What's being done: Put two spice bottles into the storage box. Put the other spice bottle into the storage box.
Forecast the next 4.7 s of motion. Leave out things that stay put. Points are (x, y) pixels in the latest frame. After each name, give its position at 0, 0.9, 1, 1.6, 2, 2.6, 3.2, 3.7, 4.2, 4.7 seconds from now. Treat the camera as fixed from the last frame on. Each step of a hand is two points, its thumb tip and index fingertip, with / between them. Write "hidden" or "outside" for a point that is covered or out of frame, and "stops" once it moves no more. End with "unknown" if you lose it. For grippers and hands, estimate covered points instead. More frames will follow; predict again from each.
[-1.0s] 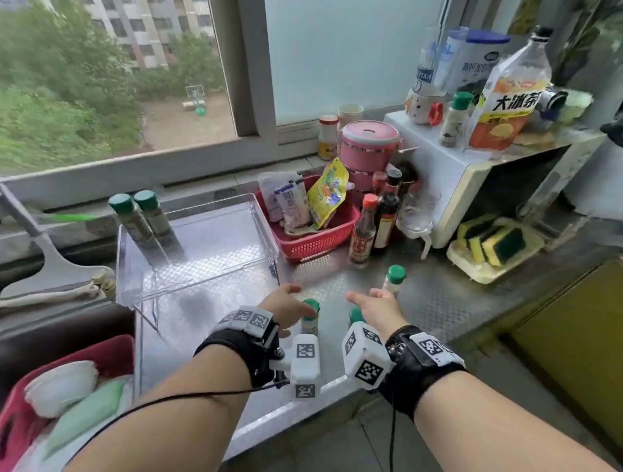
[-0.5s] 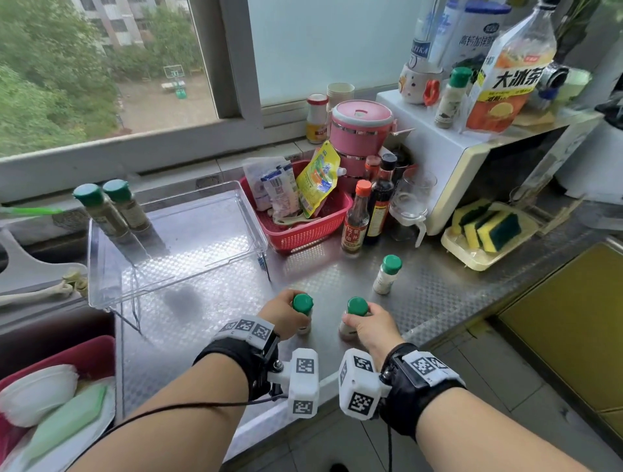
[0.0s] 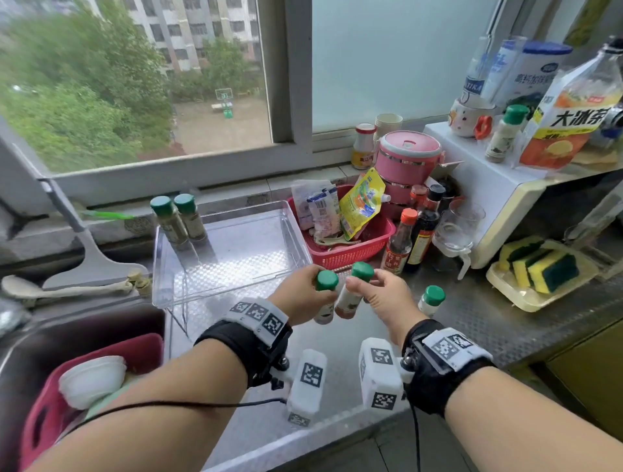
green-capped spice bottle with pale contents: (325, 296) (205, 214) (208, 209) (218, 230) (216, 230) (217, 230) (213, 215) stops
green-capped spice bottle with orange label: (353, 289) (248, 219) (245, 215) (244, 226) (244, 228) (244, 228) (234, 213) stops
left hand: (338, 291)/(333, 280) (217, 207)/(205, 197) (217, 203)/(205, 191) (227, 222)/(217, 210) (225, 224)/(217, 205) (222, 222)/(218, 205) (215, 204)/(210, 191) (214, 208)/(211, 185) (261, 188)/(262, 179) (378, 233)/(379, 229)
right hand: (345, 279)/(351, 276) (235, 212)/(243, 204) (232, 209)/(240, 200) (231, 220)/(239, 211) (235, 222)/(245, 209) (236, 222)/(243, 211) (227, 207)/(232, 198) (224, 205)/(233, 192) (289, 202)/(285, 200) (412, 243)/(415, 239)

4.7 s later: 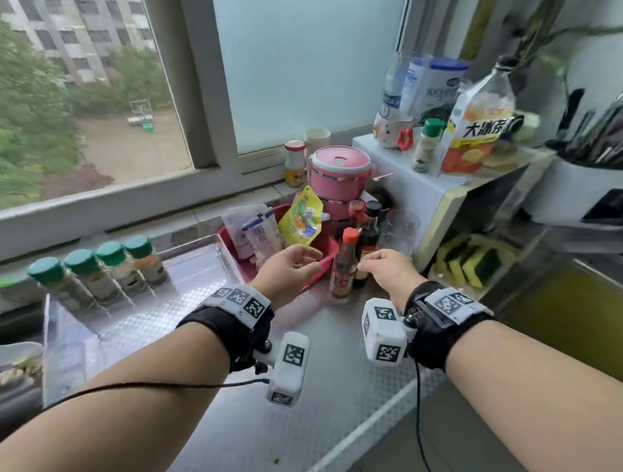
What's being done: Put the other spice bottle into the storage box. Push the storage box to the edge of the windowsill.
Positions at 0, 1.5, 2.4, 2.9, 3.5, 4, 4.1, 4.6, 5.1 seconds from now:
green-capped spice bottle with white contents: hidden (229, 272) (158, 259) (149, 246) (140, 250) stops
clear plastic storage box: (146, 311) (146, 311) (146, 311) (146, 311) (146, 311) (149, 310) (149, 308) (145, 291) (141, 279)
left hand: (321, 264)/(322, 258) (257, 300)/(255, 293) (137, 307)/(138, 293) (140, 300)/(143, 286) (101, 305)/(96, 292) (98, 340)/(37, 352) (99, 335)/(45, 349) (89, 318)/(47, 327) (89, 303)/(48, 310)
right hand: (356, 266)/(359, 261) (231, 283)/(234, 268) (170, 279)/(178, 259) (163, 264)/(171, 250) (194, 265)/(205, 245) (217, 293)/(243, 282) (215, 294)/(244, 277) (205, 276)/(235, 262) (197, 267)/(226, 254)

